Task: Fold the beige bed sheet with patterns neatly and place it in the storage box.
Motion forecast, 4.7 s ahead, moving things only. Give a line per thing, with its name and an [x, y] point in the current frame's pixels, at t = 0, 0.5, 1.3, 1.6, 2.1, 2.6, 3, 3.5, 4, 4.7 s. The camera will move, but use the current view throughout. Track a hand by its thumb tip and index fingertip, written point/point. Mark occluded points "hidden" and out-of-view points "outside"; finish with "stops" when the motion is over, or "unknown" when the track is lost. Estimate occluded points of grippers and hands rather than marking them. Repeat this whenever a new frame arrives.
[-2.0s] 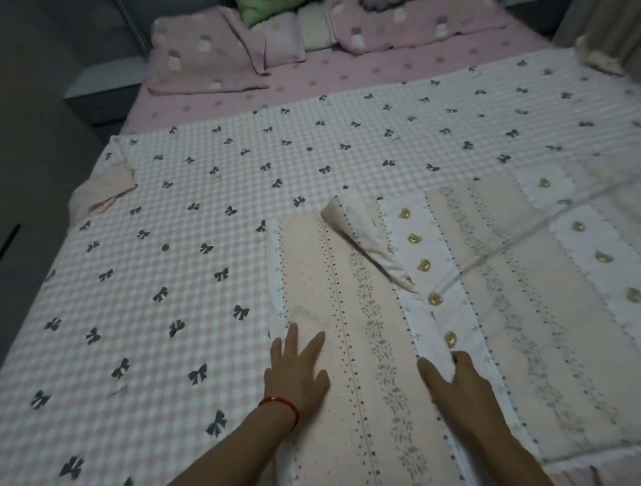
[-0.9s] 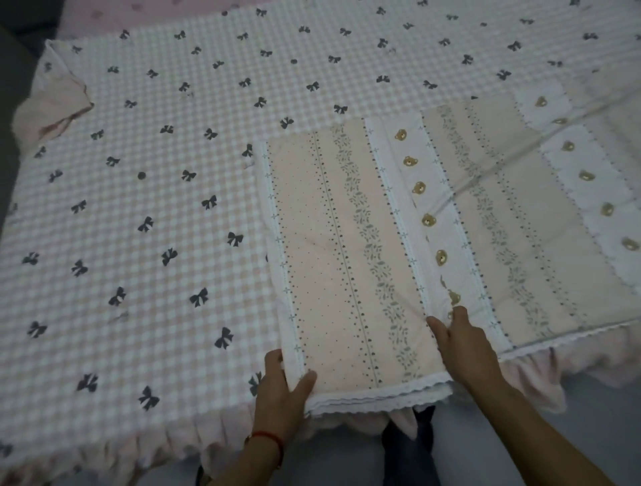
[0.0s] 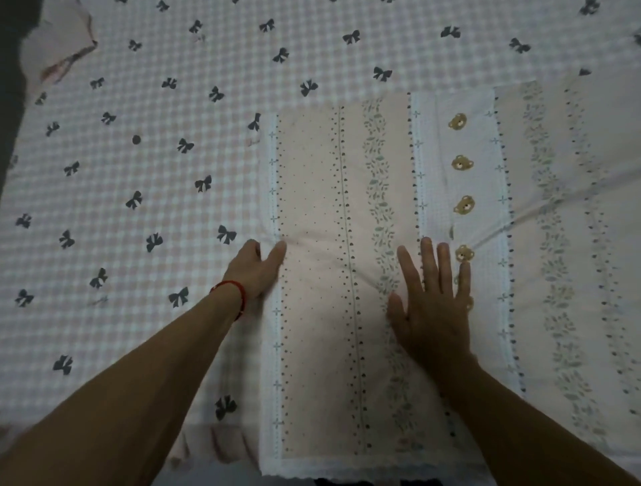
beige patterned bed sheet: [466, 261] [481, 257] outside outside outside outside outside outside outside outside
left hand: [283, 238]/[270, 262] [295, 250]/[290, 238] outside [585, 341]/[564, 301] [569, 420]/[503, 392] [562, 148]/[539, 108] [523, 137]/[498, 104] [532, 138]/[507, 102] [526, 276]/[505, 289] outside
right hand: [396, 294]/[411, 249] [395, 293]/[410, 249] outside outside outside [633, 186]/outside [598, 184]/[624, 139] [594, 183]/[622, 138] [587, 191]/[615, 144] outside

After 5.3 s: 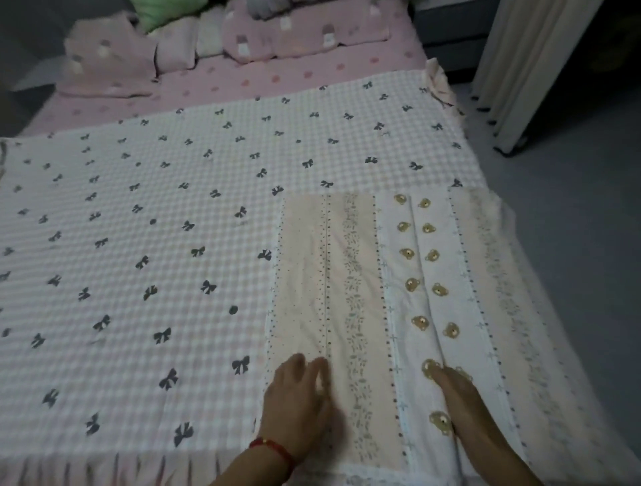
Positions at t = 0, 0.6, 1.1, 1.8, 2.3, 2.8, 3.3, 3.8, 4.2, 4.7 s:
beige patterned bed sheet: [411, 321] [408, 328] [395, 326] [396, 323] [397, 300] [387, 304] [391, 311] [396, 310] [430, 250] hidden
left hand: [324, 393]/[329, 359] outside/[275, 406] [266, 462]/[270, 427] [339, 267]/[332, 241] [337, 265]/[328, 239] [338, 263]/[329, 239] [327, 272]/[333, 246] [279, 266]/[319, 276] [348, 200]/[366, 206] unknown
right hand: [424, 361]/[423, 364] [426, 397]/[451, 385] [425, 405]/[434, 399] [370, 257]/[388, 232] [374, 233]/[389, 209] [387, 293]/[399, 261] [387, 288]/[399, 270] [280, 391]/[276, 351] [440, 435]/[450, 422] unknown

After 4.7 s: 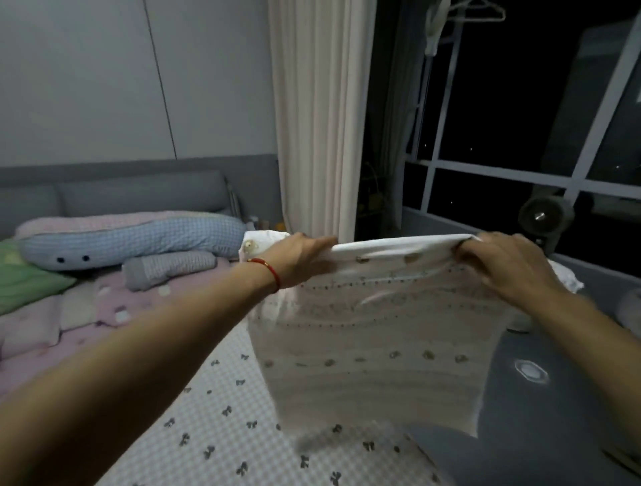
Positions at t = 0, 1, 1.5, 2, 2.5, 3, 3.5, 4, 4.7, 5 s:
beige patterned bed sheet: [376, 326] [114, 411] [192, 387] [187, 370] outside outside outside outside outside outside
left hand: [333, 267]/[327, 253] outside [67, 309]/[61, 301] [52, 458]/[69, 441] outside outside outside outside outside outside
right hand: [473, 268]/[463, 256] [243, 283]/[233, 284] [258, 263]/[242, 265] [270, 340]/[256, 340] outside outside outside [256, 458]/[247, 439] outside outside

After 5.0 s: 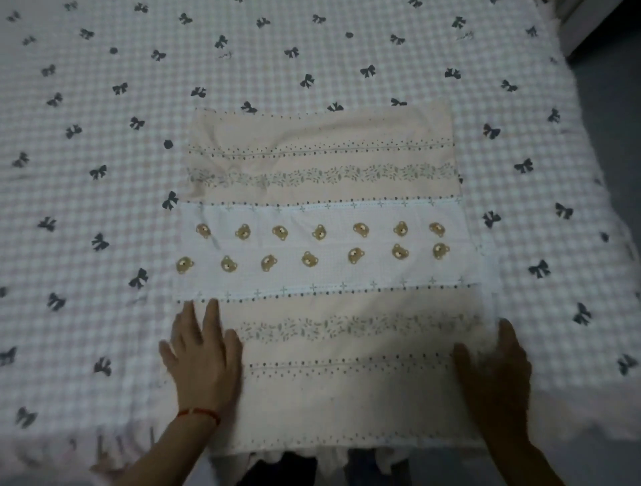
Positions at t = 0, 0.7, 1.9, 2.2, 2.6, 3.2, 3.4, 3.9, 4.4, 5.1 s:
beige patterned bed sheet: [325, 266] [313, 315] [323, 204] [323, 202] [320, 192] [230, 192] [227, 192] [246, 200] [247, 202] outside
left hand: [230, 335]/[212, 310] [146, 435]/[122, 404] [264, 197]/[247, 173] [338, 171]/[330, 141] [322, 177]/[320, 153] [197, 203]/[197, 204] [177, 200]/[177, 197] [210, 198]/[180, 203] [220, 194]/[191, 202] unknown
right hand: [455, 344]/[500, 324] [508, 427]/[530, 407] [414, 191]/[448, 164] [439, 202]/[464, 210] [423, 151]/[436, 116] [187, 201]/[203, 189] [253, 202]/[278, 174] [270, 227]/[291, 194] [267, 228]/[288, 198] outside

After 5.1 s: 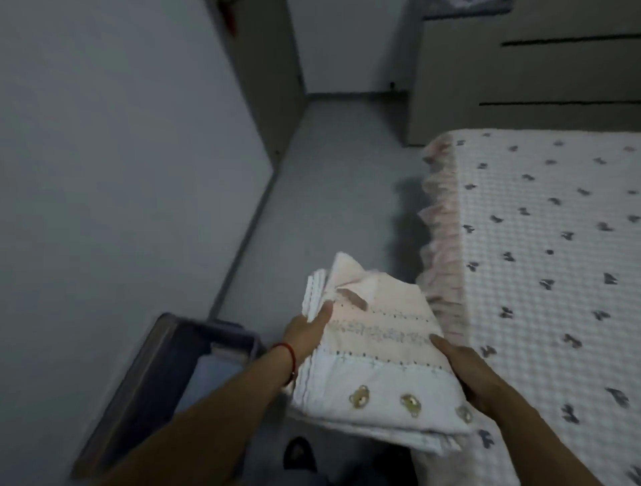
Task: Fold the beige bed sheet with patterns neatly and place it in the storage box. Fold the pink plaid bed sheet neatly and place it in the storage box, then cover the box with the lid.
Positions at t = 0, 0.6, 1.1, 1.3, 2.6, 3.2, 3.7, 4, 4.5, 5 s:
beige patterned bed sheet: [376, 356] outside [154, 441] [171, 408] [209, 403] [189, 406] stops
left hand: [334, 298]/[319, 316] outside [101, 482]/outside [134, 441]/[140, 446] [229, 425]/[199, 415] [132, 356]/[132, 339] [180, 173]/[179, 147] [264, 89]/[269, 68] outside outside
right hand: [430, 339]/[424, 353] [151, 428]/[173, 425] [167, 390]/[178, 390] [182, 367]/[188, 369] [241, 398]/[210, 388] [165, 339]/[161, 335] [221, 168]/[223, 161] [298, 87]/[296, 84] [392, 9]/[388, 5] outside

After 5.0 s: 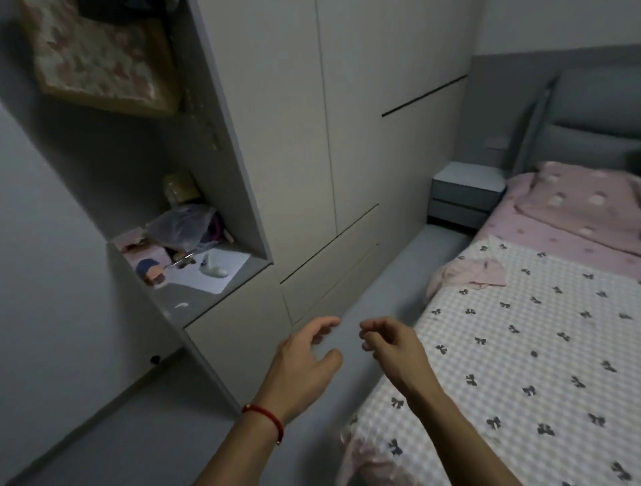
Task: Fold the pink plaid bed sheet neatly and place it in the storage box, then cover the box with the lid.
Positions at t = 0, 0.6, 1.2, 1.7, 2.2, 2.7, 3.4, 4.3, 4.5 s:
pink plaid bed sheet with bows: [546, 366] [546, 366] [546, 366] [546, 366] [546, 366] [607, 308] [567, 262] [613, 338] [617, 358]
left hand: [338, 349]/[341, 318] [362, 235]/[373, 227] [429, 201]/[439, 198] [468, 192]/[475, 194] [485, 198]/[493, 201] [494, 205]/[493, 209] [479, 232]/[477, 236] [430, 332]/[423, 334] [429, 374]/[427, 382]
right hand: [368, 333]/[359, 326] [389, 253]/[387, 249] [445, 221]/[442, 218] [472, 214]/[467, 216] [488, 238]/[498, 246] [474, 229]/[475, 234] [456, 220]/[450, 220] [401, 323]/[405, 329] [405, 366]/[413, 370]

